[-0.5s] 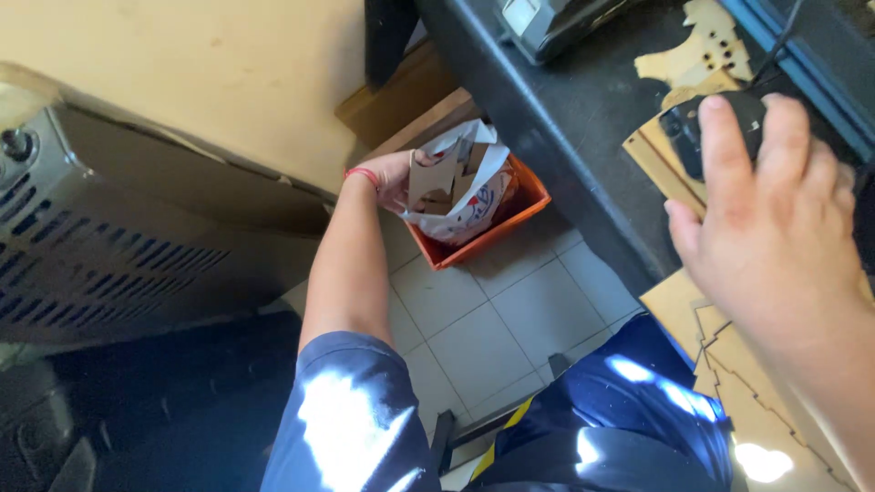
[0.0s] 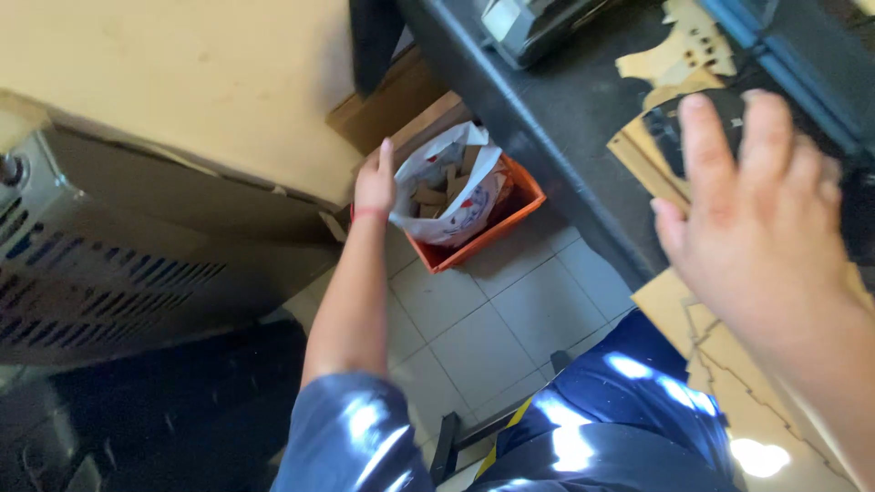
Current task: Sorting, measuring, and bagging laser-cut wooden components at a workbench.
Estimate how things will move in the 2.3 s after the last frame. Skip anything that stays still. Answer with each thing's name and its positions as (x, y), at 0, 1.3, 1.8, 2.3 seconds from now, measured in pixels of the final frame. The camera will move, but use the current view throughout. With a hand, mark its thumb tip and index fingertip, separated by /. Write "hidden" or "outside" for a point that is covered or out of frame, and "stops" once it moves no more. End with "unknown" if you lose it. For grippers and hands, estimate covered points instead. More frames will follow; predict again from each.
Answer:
left hand: (388, 142)/(393, 171) (847, 393)/outside unknown
right hand: (668, 211)/(700, 101) outside outside outside

